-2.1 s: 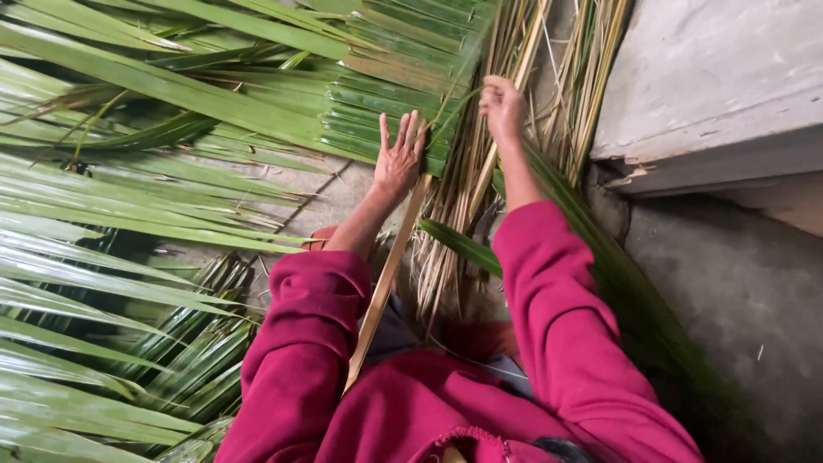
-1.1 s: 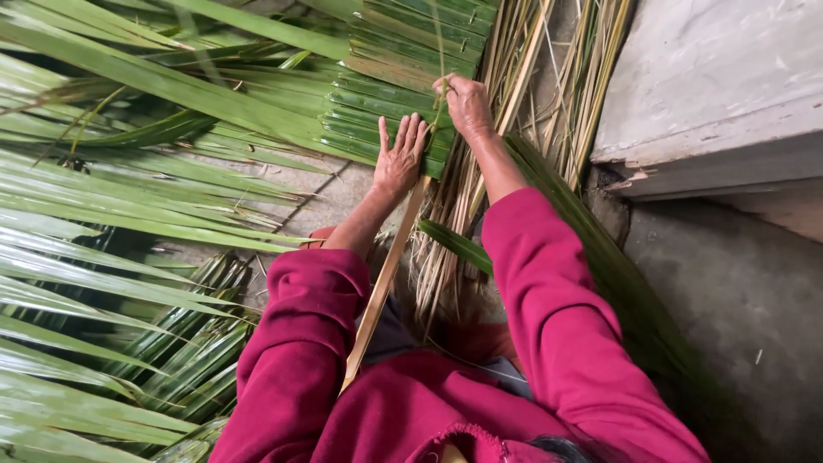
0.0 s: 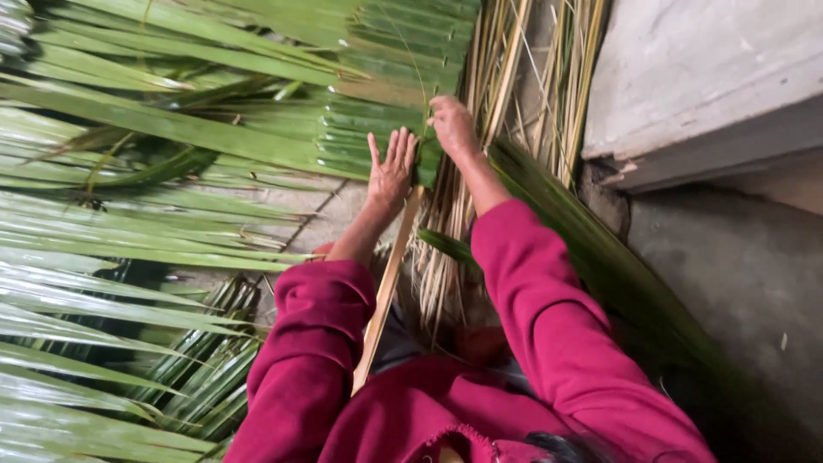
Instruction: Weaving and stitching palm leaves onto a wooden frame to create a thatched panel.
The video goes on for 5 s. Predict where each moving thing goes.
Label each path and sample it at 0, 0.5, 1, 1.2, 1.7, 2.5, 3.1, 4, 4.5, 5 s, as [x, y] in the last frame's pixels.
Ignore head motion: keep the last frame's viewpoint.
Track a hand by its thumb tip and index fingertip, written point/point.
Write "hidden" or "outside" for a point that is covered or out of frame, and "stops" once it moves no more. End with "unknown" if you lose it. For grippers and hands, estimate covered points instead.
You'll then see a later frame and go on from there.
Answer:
thin palm stitching strip: [427, 111] [425, 134] [422, 138] [416, 143] [420, 142] [421, 137] [424, 142] stops
left hand: [405, 170]/[413, 136] [407, 166]/[413, 138] [409, 171]/[411, 138] [410, 170]/[411, 137] [410, 167]/[409, 136] [412, 168]/[407, 135] [408, 169]/[408, 139] [415, 186]/[410, 145] [405, 173]/[412, 145] [407, 173]/[410, 147]
right hand: [436, 119]/[431, 111] [414, 164]/[420, 164] [404, 170]/[413, 169] [401, 172]/[410, 175] [403, 181]/[408, 182] [395, 180]/[397, 184] [389, 196]/[394, 166] [396, 207]/[402, 174] [394, 201]/[399, 182] [401, 198]/[403, 177]

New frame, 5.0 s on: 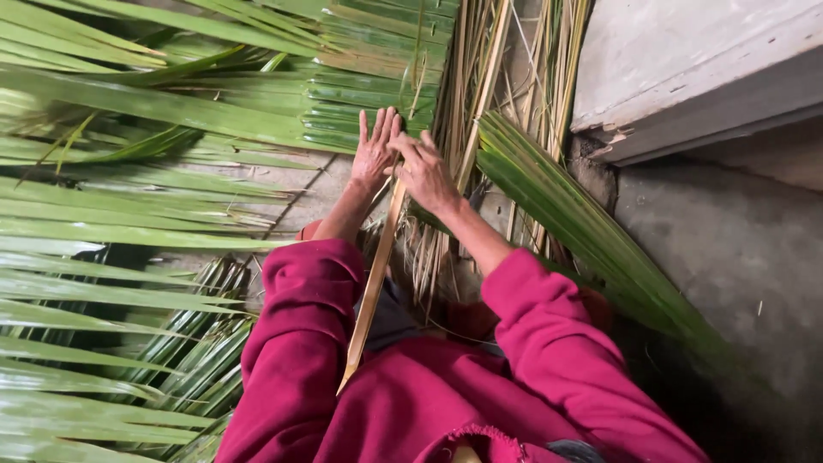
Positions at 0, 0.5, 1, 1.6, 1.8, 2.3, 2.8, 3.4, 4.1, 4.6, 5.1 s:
thin palm stitching strip: [409, 113] [408, 114] [405, 116] [402, 126] [398, 132] [384, 127] [395, 139] [397, 143] [390, 149] [388, 156] [380, 175]
right hand: [389, 167]/[391, 145] [388, 180]/[390, 141] [392, 148]/[397, 136] [402, 154]/[395, 145] [396, 145]/[401, 144] [389, 137]/[386, 148] [400, 158]/[395, 141] [399, 146]/[394, 148] [390, 152]/[391, 152] [390, 164]/[383, 160] [382, 178]/[386, 182]

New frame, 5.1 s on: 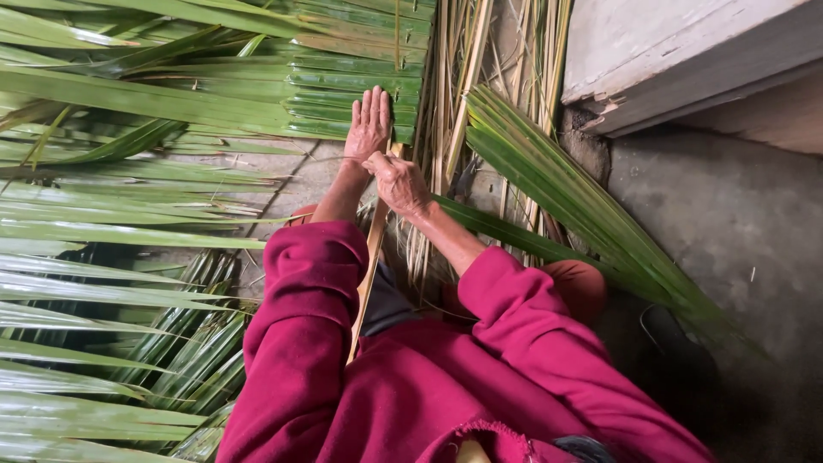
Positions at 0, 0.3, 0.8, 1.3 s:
left hand: [389, 119]/[385, 93] [389, 117]/[386, 92] [388, 116]/[385, 90] [375, 127]/[382, 98]

